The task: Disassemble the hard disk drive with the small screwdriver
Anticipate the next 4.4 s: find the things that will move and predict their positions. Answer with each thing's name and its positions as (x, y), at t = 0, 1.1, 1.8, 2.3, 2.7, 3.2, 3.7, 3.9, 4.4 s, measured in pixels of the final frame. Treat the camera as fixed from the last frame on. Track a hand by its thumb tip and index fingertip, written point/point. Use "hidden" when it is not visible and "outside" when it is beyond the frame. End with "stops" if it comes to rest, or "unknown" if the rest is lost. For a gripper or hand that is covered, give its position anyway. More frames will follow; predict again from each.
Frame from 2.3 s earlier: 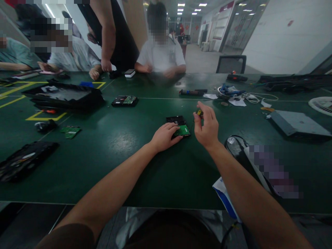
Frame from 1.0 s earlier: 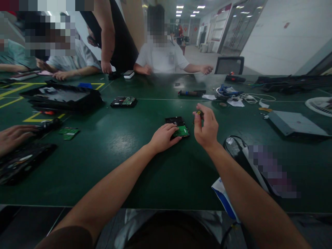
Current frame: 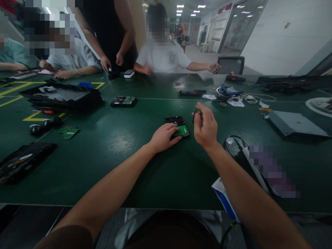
left hand: (181, 138)/(180, 130) (181, 138)/(180, 130) (181, 138)/(180, 130) (181, 138)/(180, 129) (181, 137)/(178, 121) (181, 137)/(178, 124) stops

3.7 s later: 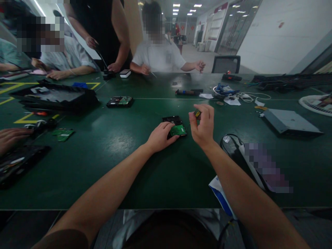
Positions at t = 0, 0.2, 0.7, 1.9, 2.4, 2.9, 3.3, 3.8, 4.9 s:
small black and yellow screwdriver: (197, 116) (197, 114) (198, 113) (198, 117) (198, 115) (192, 119) (191, 118) (190, 116) (192, 117)
right hand: (192, 114)/(194, 105) (195, 114)/(193, 106) (195, 114)/(194, 103) (191, 114)/(194, 107) (194, 112)/(193, 105) (196, 101)/(193, 112) (188, 99)/(188, 106) (184, 100)/(188, 107) (199, 94)/(193, 109)

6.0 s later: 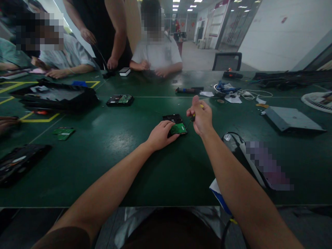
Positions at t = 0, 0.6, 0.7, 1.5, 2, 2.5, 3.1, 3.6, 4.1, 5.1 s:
right hand: (197, 95)/(196, 107) (191, 99)/(192, 104) (197, 95)/(192, 105) (197, 95)/(194, 107) (198, 95)/(191, 107) (194, 98)/(188, 105) (200, 95)/(191, 110) (198, 95)/(194, 109) (202, 97)/(196, 112) (204, 94)/(195, 109)

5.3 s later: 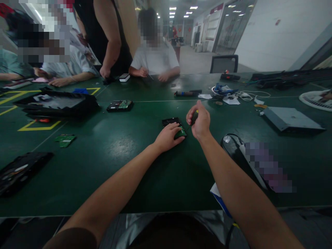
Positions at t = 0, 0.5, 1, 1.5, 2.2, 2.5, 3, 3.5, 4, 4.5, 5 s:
small black and yellow screwdriver: (194, 119) (192, 118) (191, 117) (189, 117) (188, 117) (189, 117) (190, 116) (190, 116) (188, 117) stops
right hand: (202, 98)/(193, 113) (196, 101)/(192, 111) (196, 100)/(191, 112) (192, 102)/(188, 107) (191, 103)/(187, 110) (193, 103)/(189, 109) (194, 102)/(191, 109) (196, 100)/(190, 107) (192, 100)/(188, 107) (196, 99)/(188, 106) (189, 102)/(186, 105)

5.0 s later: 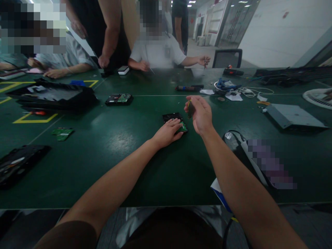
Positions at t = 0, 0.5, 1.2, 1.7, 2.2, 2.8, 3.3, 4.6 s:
right hand: (193, 96)/(189, 99) (197, 95)/(189, 99) (195, 97)/(191, 103) (201, 94)/(189, 101) (200, 93)/(190, 102) (201, 94)/(191, 103) (203, 93)/(191, 102) (195, 98)/(191, 104)

